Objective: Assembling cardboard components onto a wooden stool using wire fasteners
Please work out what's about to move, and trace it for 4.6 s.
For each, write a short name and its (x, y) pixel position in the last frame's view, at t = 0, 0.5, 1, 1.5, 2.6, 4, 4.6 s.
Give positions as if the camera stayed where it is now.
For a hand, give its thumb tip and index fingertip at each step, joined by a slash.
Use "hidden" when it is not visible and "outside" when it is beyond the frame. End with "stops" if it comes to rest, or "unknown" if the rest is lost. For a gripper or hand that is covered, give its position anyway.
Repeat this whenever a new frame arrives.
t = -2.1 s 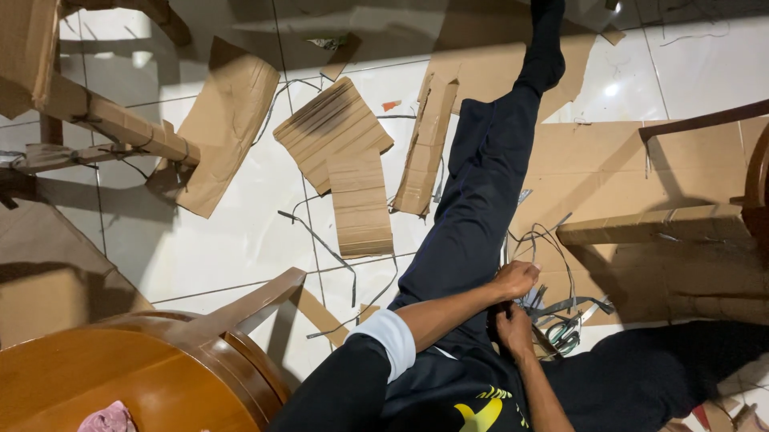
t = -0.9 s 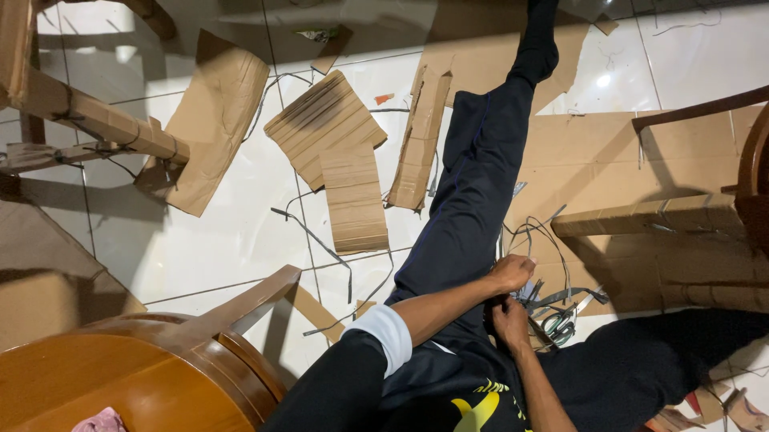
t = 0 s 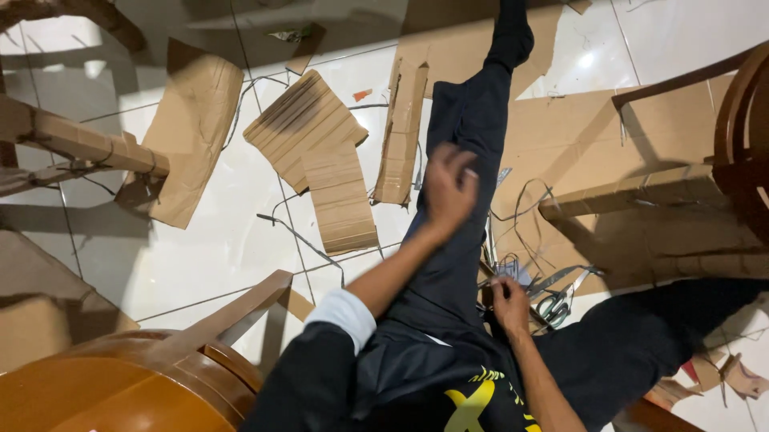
long folded cardboard strip: (400, 134) (415, 117) (615, 182) (606, 222) (591, 218) (560, 204) (527, 195)
left hand: (468, 177)/(472, 161) (389, 170)/(395, 152) (507, 235)/(524, 232) (559, 240)/(555, 204) (556, 212)/(551, 210) (442, 169)/(434, 165) (422, 192)/(424, 185)
right hand: (494, 278)/(493, 279) (513, 273)/(516, 263) (555, 235)/(587, 215) (546, 268)/(546, 273) (547, 268)/(545, 273) (523, 274)/(527, 265) (501, 241)/(515, 225)

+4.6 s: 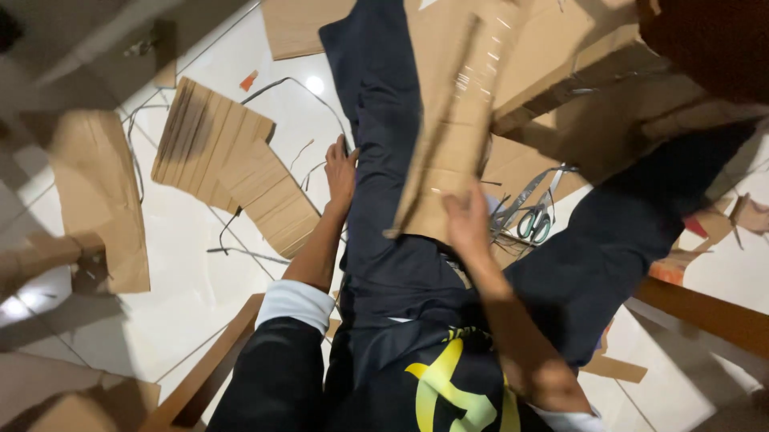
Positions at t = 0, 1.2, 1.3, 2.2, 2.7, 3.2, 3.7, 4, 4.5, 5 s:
long folded cardboard strip: (460, 126) (273, 118) stops
gray tie strand: hidden (458, 124) (457, 126) (485, 156) (501, 162) (504, 142) (497, 174) (579, 167) (538, 117) (533, 107)
left hand: (359, 161)/(359, 151) (426, 117)/(424, 119) (427, 117)/(425, 118) (476, 193)/(475, 192) (456, 134)/(453, 145) (446, 116)/(445, 133) (501, 171)/(494, 172) (538, 121)/(535, 78) (550, 114)/(547, 80) (544, 86)/(563, 67)
right hand: (437, 199)/(449, 174) (471, 195)/(467, 191) (480, 195)/(478, 190) (491, 181)/(492, 169) (554, 181)/(547, 189) (572, 201)/(568, 204) (509, 185)/(504, 186) (576, 176)/(573, 166) (533, 118)/(529, 122) (528, 114)/(530, 122)

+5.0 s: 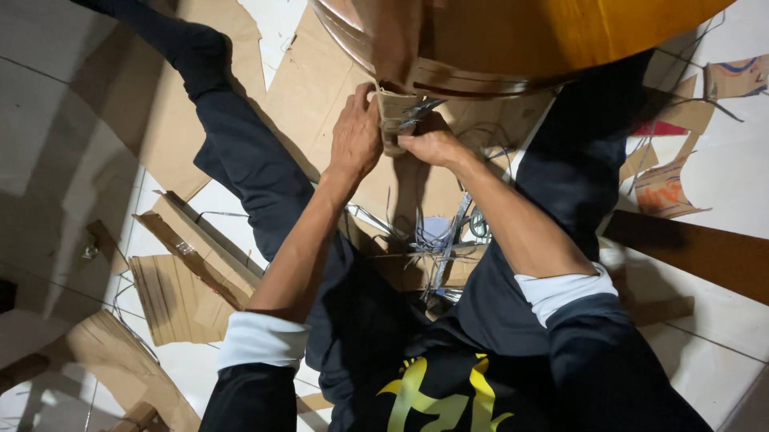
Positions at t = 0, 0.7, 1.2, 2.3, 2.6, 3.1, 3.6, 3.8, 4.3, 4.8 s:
gray tie strand: (396, 134) (417, 131) (413, 123) (414, 137) (408, 141) (407, 148) (422, 148) (420, 141) (409, 133) (398, 136)
left hand: (380, 126)/(387, 98) (384, 158)/(387, 172) (382, 169)/(393, 187) (394, 146)/(400, 143) (410, 140)/(412, 135) (396, 136)/(402, 143) (399, 140)/(400, 143) stops
right hand: (402, 137)/(412, 138) (431, 152)/(419, 159) (424, 143)/(408, 147) (407, 156)/(402, 163) (412, 156)/(408, 160) (424, 155)/(421, 155) (465, 146)/(463, 143) (480, 151)/(493, 140) (406, 147)/(404, 146) (403, 140)/(396, 139)

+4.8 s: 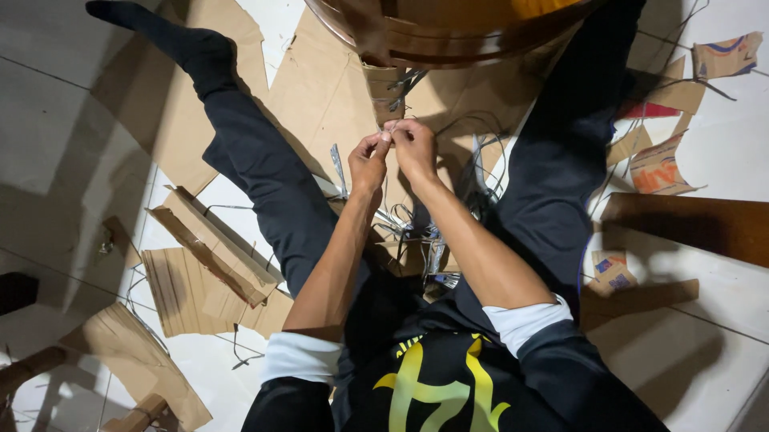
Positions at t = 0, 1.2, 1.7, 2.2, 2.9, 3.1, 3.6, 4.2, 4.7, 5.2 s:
gray tie strand: (390, 125) (391, 129) (393, 120) (395, 119) (408, 115) (399, 125) (404, 126) (401, 129) (406, 122) (405, 121)
left hand: (392, 131)/(391, 132) (375, 132)/(374, 136) (361, 121)/(378, 127) (395, 126)/(392, 132) (396, 127)/(394, 131) (395, 128)/(392, 132) (397, 129)/(398, 129) stops
right hand: (395, 128)/(388, 127) (432, 114)/(430, 112) (428, 93)/(421, 90) (423, 87)/(412, 94) (416, 131)/(411, 122) (408, 127)/(412, 130) (418, 119)/(424, 129) (411, 134)/(407, 137) (407, 128)/(406, 130) (406, 124)/(406, 127)

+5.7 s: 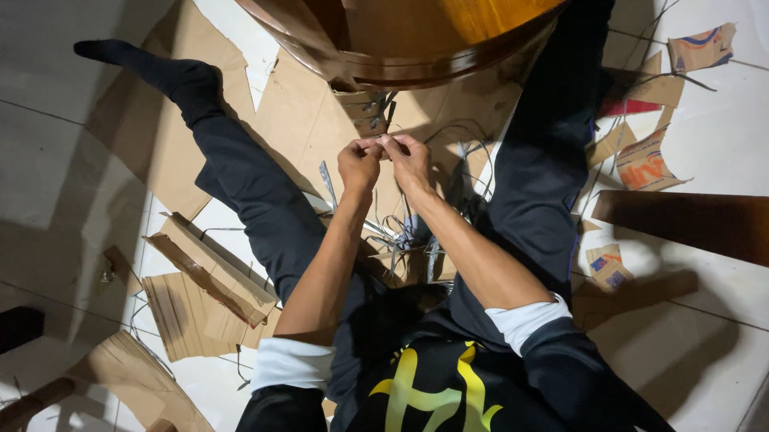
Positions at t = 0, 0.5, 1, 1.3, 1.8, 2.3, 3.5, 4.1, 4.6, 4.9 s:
thin gray tie strand: hidden hidden hidden hidden hidden (405, 170) (405, 170) (369, 222) (358, 190) (358, 188)
left hand: (380, 146)/(381, 143) (381, 141)/(376, 140) (382, 139)/(380, 139) (381, 139)/(379, 141) (373, 139)/(372, 141) (347, 198)/(337, 187) (358, 216)/(354, 207) (365, 211)/(375, 208) (330, 205)/(341, 196) (376, 226)/(374, 217)
right hand: (381, 136)/(383, 137) (386, 137)/(384, 135) (391, 131)/(395, 137) (395, 132)/(391, 132) (403, 110)/(404, 115) (440, 175)/(440, 172) (393, 221)/(390, 214) (375, 266)/(371, 265) (415, 203)/(412, 201) (394, 261)/(393, 243)

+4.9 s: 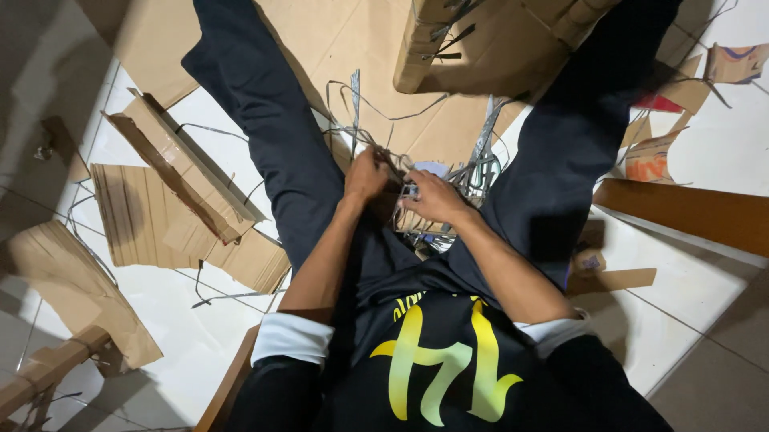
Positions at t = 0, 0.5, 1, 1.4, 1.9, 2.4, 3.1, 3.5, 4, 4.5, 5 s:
flat gray tie strip: hidden (392, 168) (400, 157) (380, 131) (351, 118) (329, 102) (427, 135) (424, 140) (422, 144) (395, 147) (407, 139)
left hand: (388, 163)/(385, 153) (380, 173)/(382, 167) (388, 153)/(385, 152) (364, 129)/(362, 127) (357, 123)/(361, 123) (351, 120)/(355, 119) (414, 163)/(413, 154) (409, 156)/(408, 150) (397, 148)/(397, 145) (352, 125)/(356, 124) (408, 154)/(402, 144)
right hand: (404, 202)/(406, 184) (430, 164)/(426, 160) (422, 162)/(421, 153) (445, 136)/(433, 144) (430, 141)/(424, 153) (478, 125)/(475, 133) (421, 149)/(421, 150) (419, 151)/(418, 153) (419, 153)/(419, 152) (418, 161)/(415, 155) (421, 157)/(420, 151)

